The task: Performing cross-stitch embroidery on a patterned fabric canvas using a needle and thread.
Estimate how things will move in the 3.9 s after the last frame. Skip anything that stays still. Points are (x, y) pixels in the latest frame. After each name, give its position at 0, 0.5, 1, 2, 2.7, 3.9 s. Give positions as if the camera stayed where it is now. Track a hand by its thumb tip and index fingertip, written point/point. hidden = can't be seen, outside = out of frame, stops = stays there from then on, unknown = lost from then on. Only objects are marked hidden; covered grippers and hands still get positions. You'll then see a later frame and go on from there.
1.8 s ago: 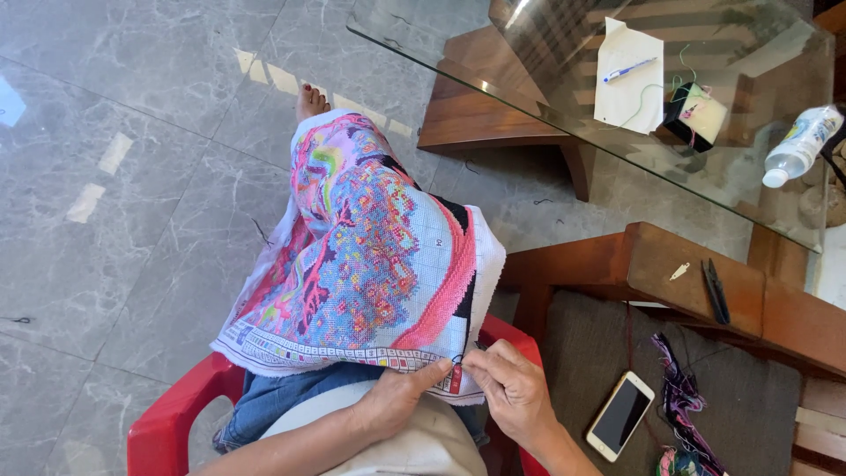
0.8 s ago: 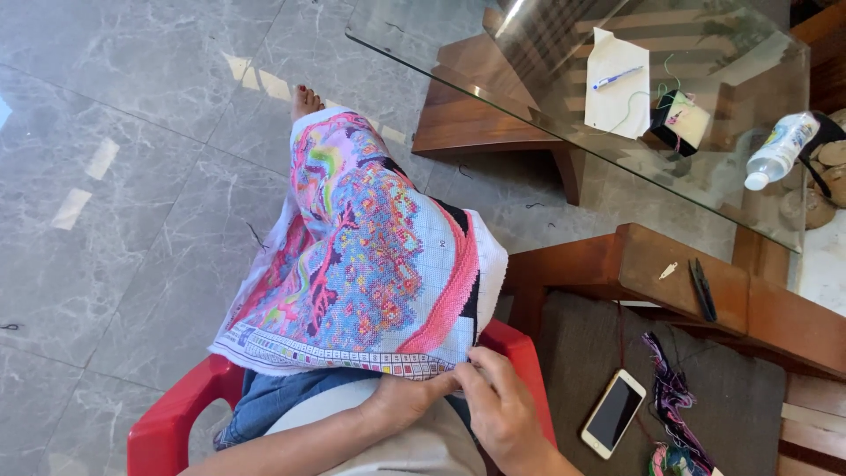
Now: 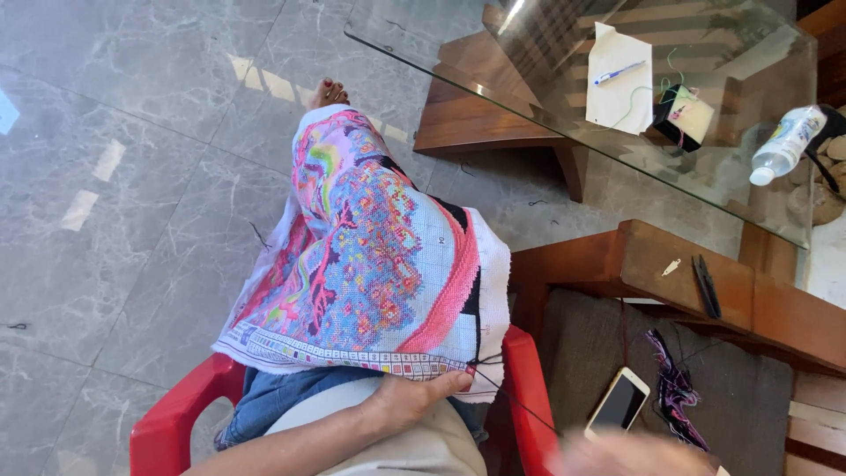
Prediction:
needle with black thread: hidden hidden (587, 420) (470, 371) (469, 367) (470, 364)
left hand: (469, 375)/(467, 360) (473, 376)/(473, 363) (469, 378)/(468, 352) (466, 376)/(465, 363) (464, 375)/(462, 377) (459, 365)/(455, 340)

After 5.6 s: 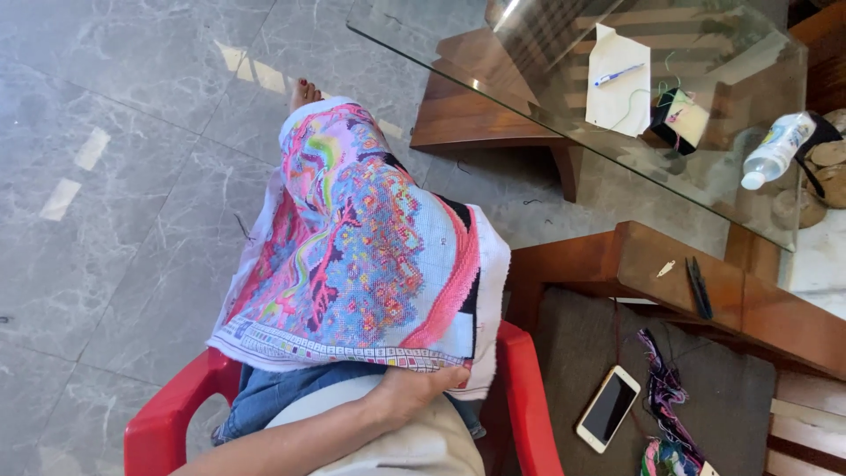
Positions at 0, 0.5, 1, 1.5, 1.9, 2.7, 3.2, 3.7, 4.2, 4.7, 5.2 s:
needle with black thread: hidden (500, 317) (474, 357) (472, 357) (473, 354) (465, 355) (463, 358) (472, 362) (472, 349) (473, 357) (473, 365)
left hand: (467, 369)/(462, 352) (469, 371)/(463, 349) (469, 369)/(465, 348) (468, 369)/(461, 340) (470, 370)/(462, 351) (454, 350)/(452, 354) (452, 355)/(460, 352) (468, 372)/(465, 350) stops
right hand: (706, 391)/(727, 357) (508, 341)/(507, 325) (484, 368)/(480, 356) (484, 364)/(476, 356) (480, 361)/(475, 357) (473, 360)/(467, 355) (473, 360)/(468, 358) (479, 364)/(476, 360) (467, 367)/(463, 362) unknown

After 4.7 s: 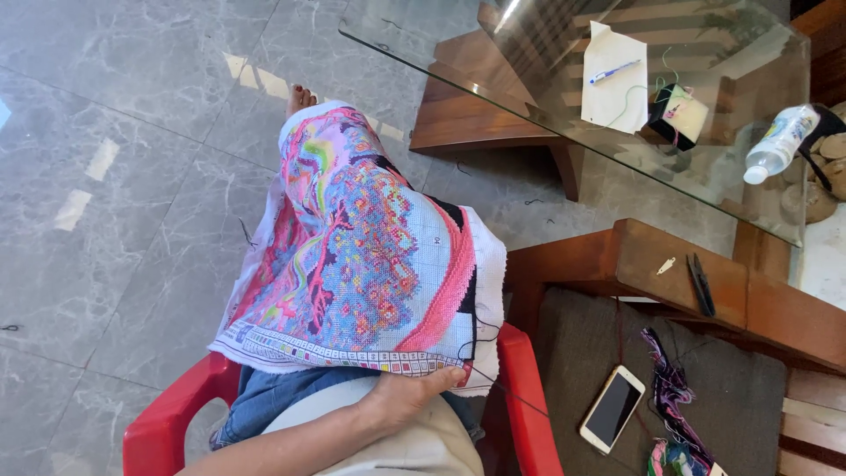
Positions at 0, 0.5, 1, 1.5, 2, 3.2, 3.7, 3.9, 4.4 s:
left hand: (464, 371)/(465, 358) (462, 369)/(461, 347) (462, 379)/(460, 368) (462, 376)/(458, 374) (444, 386)/(461, 366) (448, 360)/(444, 338) (462, 377)/(460, 360) (462, 380)/(460, 367) (452, 385)/(463, 369)

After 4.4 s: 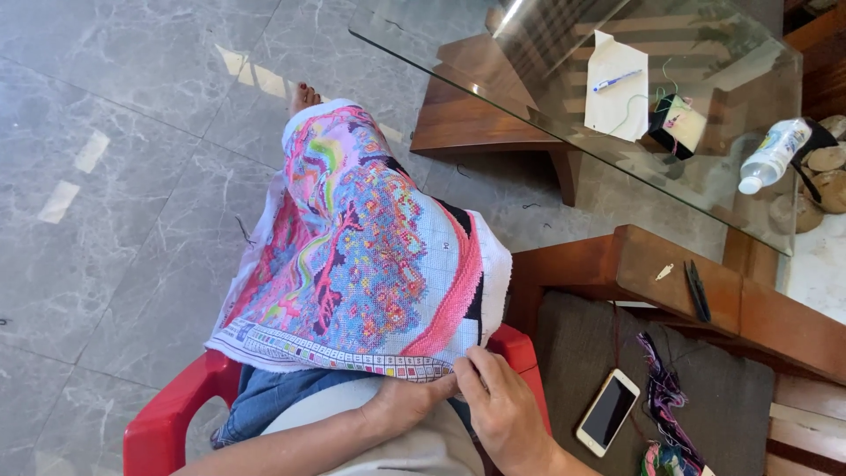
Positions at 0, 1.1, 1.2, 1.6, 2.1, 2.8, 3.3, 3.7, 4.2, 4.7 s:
needle with black thread: (464, 362) (498, 355) (502, 354) (478, 345) (473, 361) (471, 360) (472, 354) (465, 355) (459, 358) (469, 361)
left hand: (458, 381)/(469, 366) (438, 379)/(461, 362) (470, 368)/(464, 346) (470, 376)/(471, 350) (468, 373)/(463, 348) (467, 374)/(463, 355) (462, 370)/(455, 352) (452, 355)/(454, 355) (450, 356)/(457, 342) (464, 374)/(463, 347)

